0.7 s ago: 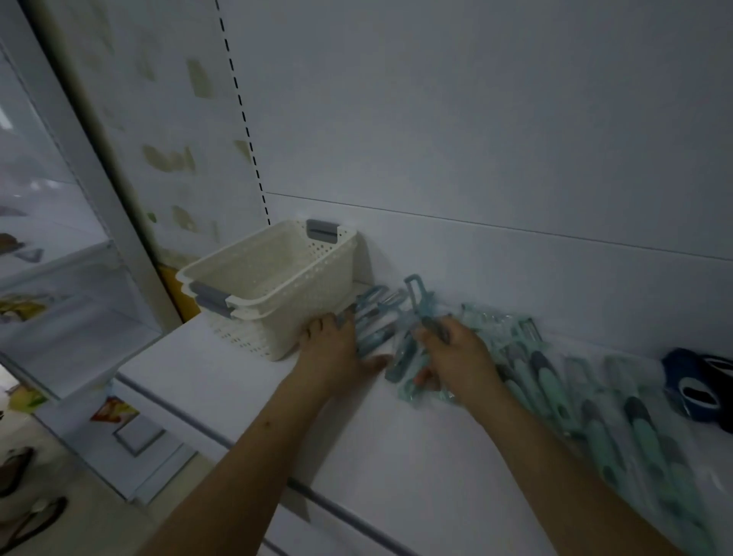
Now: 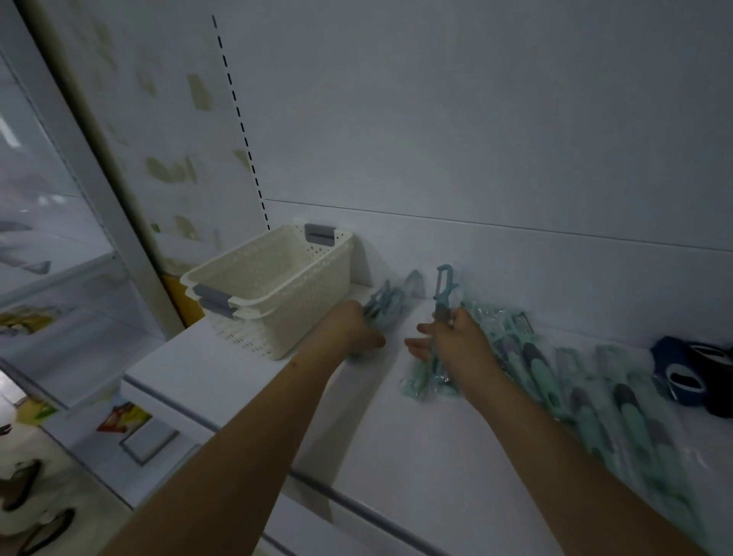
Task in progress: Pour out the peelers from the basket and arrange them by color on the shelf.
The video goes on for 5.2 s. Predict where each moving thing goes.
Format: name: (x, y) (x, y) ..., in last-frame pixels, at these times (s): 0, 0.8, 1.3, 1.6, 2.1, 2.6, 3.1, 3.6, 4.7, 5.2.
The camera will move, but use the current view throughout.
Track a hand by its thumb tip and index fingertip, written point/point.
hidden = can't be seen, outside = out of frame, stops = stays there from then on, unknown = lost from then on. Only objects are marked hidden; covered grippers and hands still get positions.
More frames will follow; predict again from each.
bunch of wrapped blue peelers: (383, 310) (347, 304) (342, 300) (351, 304) (659, 387) outside outside outside hidden hidden
wrapped blue peeler: (442, 312) (394, 330) hidden hidden hidden hidden hidden hidden hidden hidden
bunch of wrapped mint green peelers: (561, 395) (561, 395) (561, 395) (561, 395) (561, 395) (561, 395) (561, 395) (561, 395) (535, 377) (526, 368)
left hand: (383, 337)/(363, 323) (390, 339)/(385, 320) (377, 334)/(369, 327) (370, 346)/(359, 336) (706, 468)/(666, 384) outside outside outside (511, 339)/(479, 347) (550, 361)/(506, 343)
right hand: (426, 318)/(428, 318) (385, 324)/(379, 307) (426, 288)/(390, 292) (402, 315)/(392, 311) (652, 346)/outside outside outside outside (524, 309)/(523, 337) (506, 310)/(493, 326)

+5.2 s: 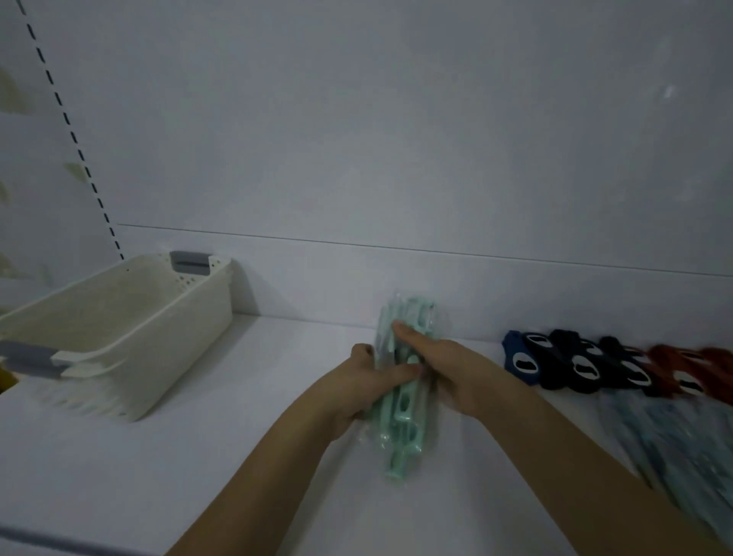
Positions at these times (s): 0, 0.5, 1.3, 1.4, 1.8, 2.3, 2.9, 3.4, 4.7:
bunch of wrapped mint green peelers: (404, 384) (431, 340) (527, 409) (548, 427) (611, 486) (635, 534) outside (536, 520) outside
left hand: (428, 370)/(393, 357) (449, 396)/(424, 326) (523, 445)/(522, 433) (538, 453)/(537, 439) (557, 469)/(538, 463) (516, 482)/(478, 422) outside/(541, 464) outside/(550, 500) (465, 528)/(447, 439)
right hand: (389, 327)/(381, 343) (435, 327)/(427, 305) (512, 341)/(477, 352) (544, 345)/(493, 359) (550, 395)/(536, 418) (518, 447)/(537, 396) (515, 394)/(500, 371) (463, 372)/(443, 357) (556, 449)/(561, 433)

